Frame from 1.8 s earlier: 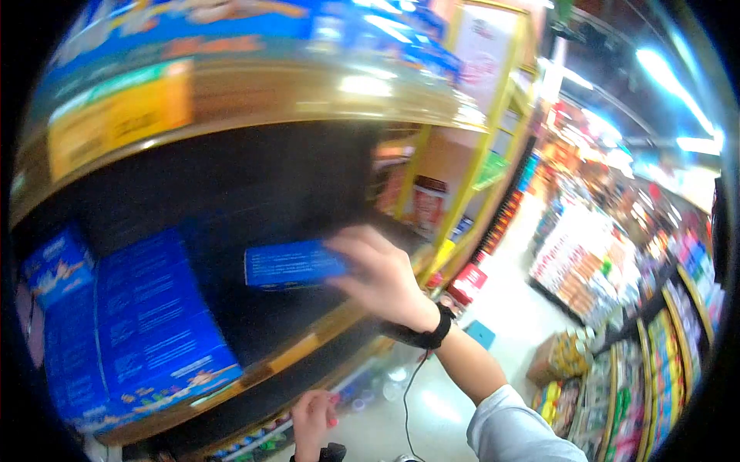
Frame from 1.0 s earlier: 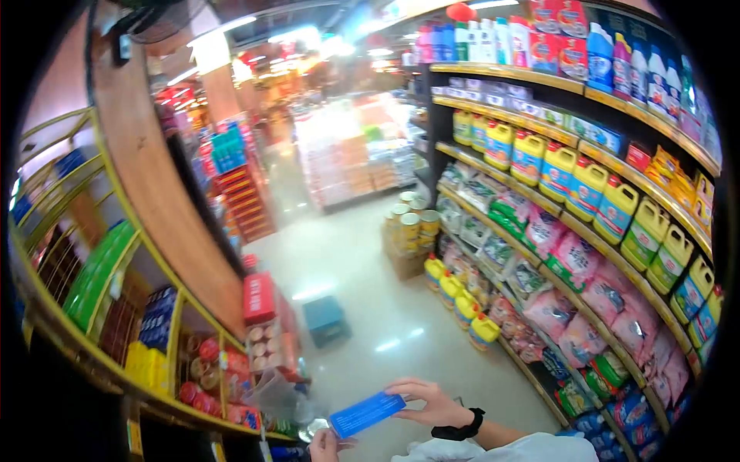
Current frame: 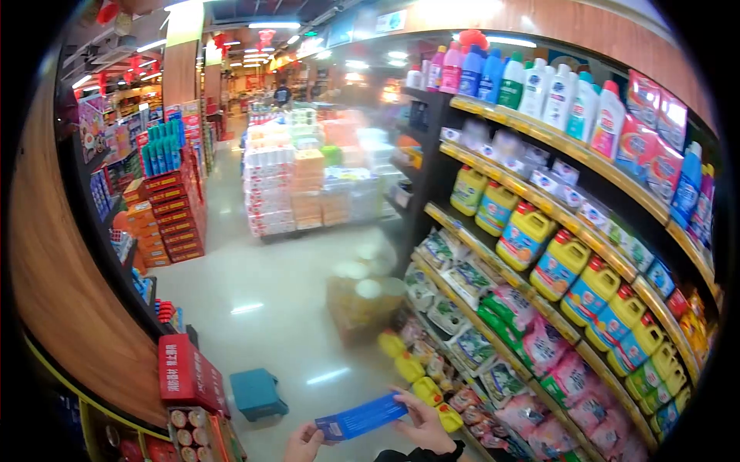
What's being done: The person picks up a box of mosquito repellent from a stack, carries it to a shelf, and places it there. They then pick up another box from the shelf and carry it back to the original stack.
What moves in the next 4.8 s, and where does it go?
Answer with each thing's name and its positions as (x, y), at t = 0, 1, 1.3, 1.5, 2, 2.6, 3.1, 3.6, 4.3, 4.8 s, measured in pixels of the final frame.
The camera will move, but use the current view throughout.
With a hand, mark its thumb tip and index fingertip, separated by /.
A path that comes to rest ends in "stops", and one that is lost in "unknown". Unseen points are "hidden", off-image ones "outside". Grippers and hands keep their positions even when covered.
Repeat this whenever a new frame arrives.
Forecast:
blue mosquito repellent box: (362, 418) (293, 241) (273, 205) (260, 196) (238, 191) (231, 161) (226, 150) (205, 150) (220, 136) (223, 133)
left hand: (321, 428)/(328, 427) (272, 253)/(275, 259) (256, 214)/(258, 220) (245, 206)/(248, 209) (228, 204)/(227, 208) (222, 167)/(224, 170) (218, 156)/(220, 159) (197, 155)/(199, 156) (213, 140)/(213, 141) (216, 138)/(218, 139)
right hand: (392, 424)/(393, 397) (310, 234)/(308, 222) (286, 200)/(286, 191) (272, 191)/(273, 183) (248, 181)/(247, 178) (239, 157)/(239, 154) (231, 146)/(234, 145) (210, 146)/(213, 143) (224, 134)/(228, 131) (226, 129)/(229, 126)

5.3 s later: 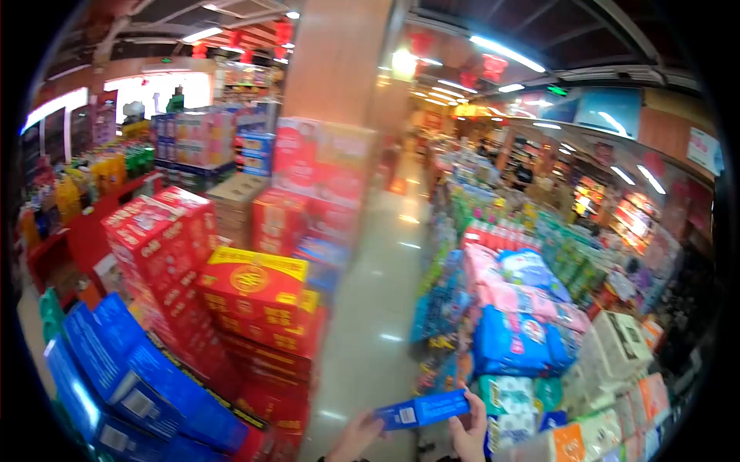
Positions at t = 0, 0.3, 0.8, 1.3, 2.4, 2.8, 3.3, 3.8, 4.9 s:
blue mosquito repellent box: (422, 410) (361, 376) (273, 286) (161, 251) (84, 271) (67, 285) (64, 298) (65, 306) (47, 328)
left hand: (380, 419)/(382, 411) (330, 397)/(321, 384) (269, 343)/(270, 350) (187, 326)/(174, 321) (120, 300)/(102, 290) (119, 300)/(93, 302) (122, 296)/(92, 300) (148, 273)/(143, 263) outside
right hand: (451, 418)/(465, 393) (390, 373)/(397, 348) (288, 271)/(287, 243) (181, 238)/(176, 204) (82, 248)/(70, 233) (67, 262)/(53, 249) (66, 280)/(51, 270) (77, 282)/(49, 261) outside

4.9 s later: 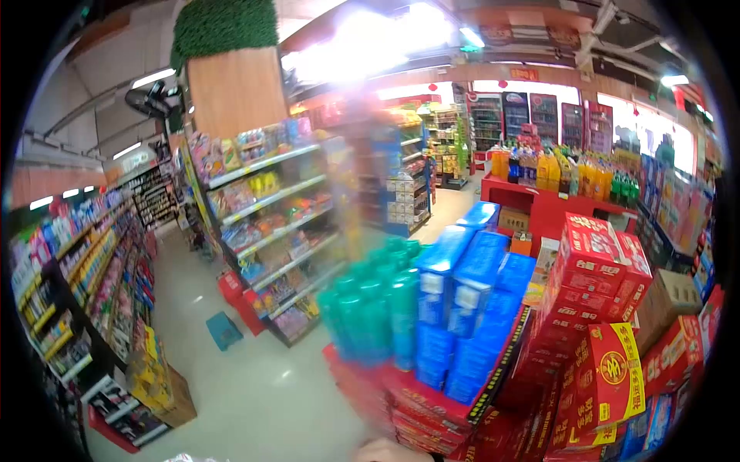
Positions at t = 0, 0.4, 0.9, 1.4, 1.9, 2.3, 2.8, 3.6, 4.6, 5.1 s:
left hand: (374, 447)/(381, 444) (279, 433)/(286, 428) (266, 362)/(270, 355) (213, 307)/(216, 305) (175, 288)/(179, 287) (164, 284)/(168, 284) (149, 288)/(151, 290) (155, 276)/(157, 278) (163, 235)/(165, 236) (171, 222)/(172, 222)
right hand: outside (269, 408)/(273, 408) (239, 327)/(240, 331) (211, 287)/(211, 293) (163, 272)/(166, 275) (158, 270)/(160, 272) (157, 257)/(157, 259) (158, 242)/(158, 244) (169, 213)/(170, 213) (177, 205)/(178, 204)

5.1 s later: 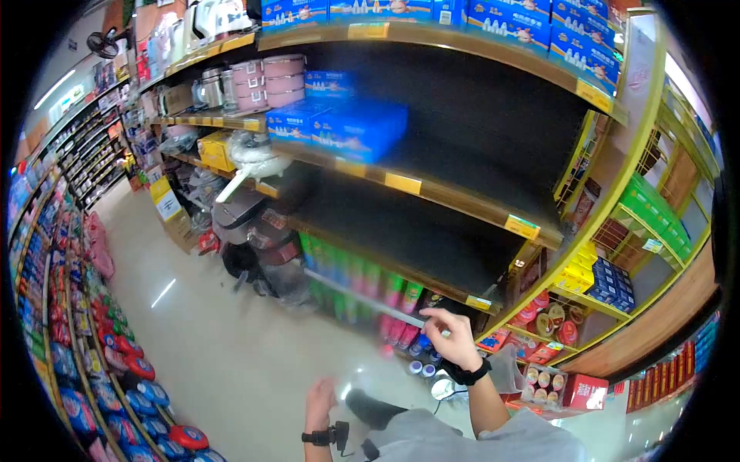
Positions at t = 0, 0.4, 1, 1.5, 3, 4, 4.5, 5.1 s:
left hand: (329, 383)/(336, 379) (287, 291)/(294, 287) (300, 177)/(307, 179) (293, 156)/(311, 163) unknown
right hand: (432, 324)/(425, 312) (373, 204)/(378, 185) (345, 139)/(356, 119) (342, 160)/(340, 134) unknown

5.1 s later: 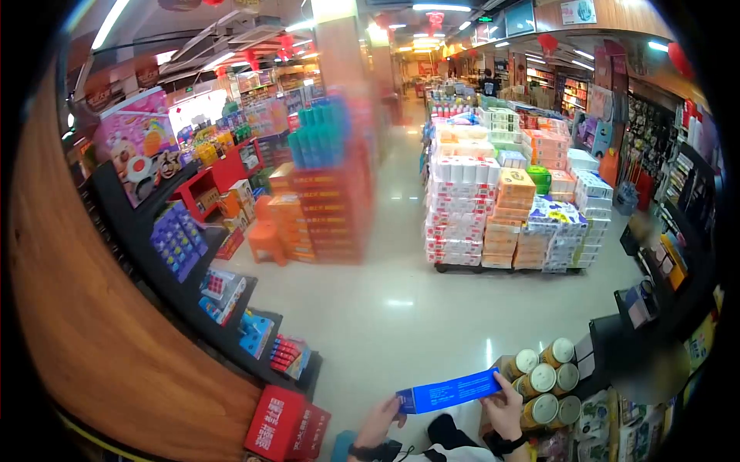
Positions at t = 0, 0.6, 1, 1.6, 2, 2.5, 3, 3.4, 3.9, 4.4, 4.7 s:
long blue mosquito repellent box: (449, 393) (431, 259) (429, 230) (399, 172) (390, 171) (382, 146) (384, 134) (366, 128) (352, 125) stops
left hand: (399, 399)/(409, 404) (402, 275)/(406, 278) (402, 238)/(404, 242) (377, 184)/(381, 187) (369, 183)/(373, 187) (366, 154)/(370, 158) (372, 141)/(374, 143) (358, 137)/(359, 138) (350, 133)/(351, 136) stops
right hand: (481, 399)/(494, 372) (454, 263)/(458, 243) (451, 236)/(453, 224) (416, 174)/(418, 165) (404, 169)/(405, 161) (395, 148)/(396, 141) (396, 136)/(399, 131) (377, 126)/(378, 121) (359, 121)/(357, 117) stops

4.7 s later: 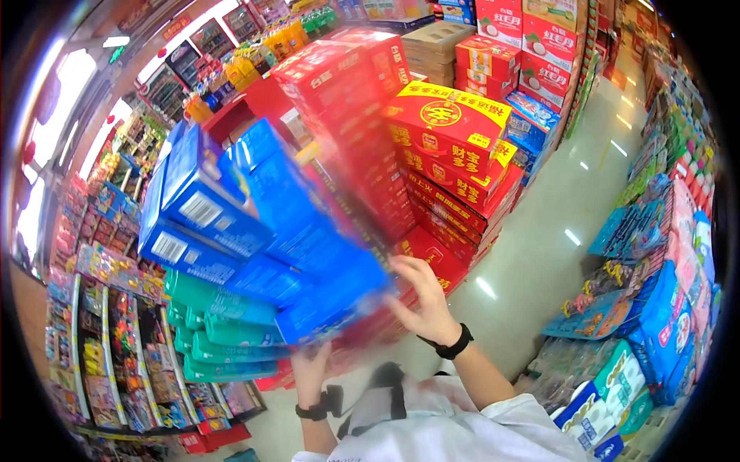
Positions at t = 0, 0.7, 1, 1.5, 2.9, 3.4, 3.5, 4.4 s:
left hand: (325, 342)/(324, 346) (355, 337)/(360, 341) (357, 345)/(361, 345) (330, 386)/(334, 384) outside outside outside outside
right hand: (390, 297)/(394, 264) (401, 305)/(402, 276) (402, 325)/(404, 303) (404, 398)/(403, 390) outside outside outside outside

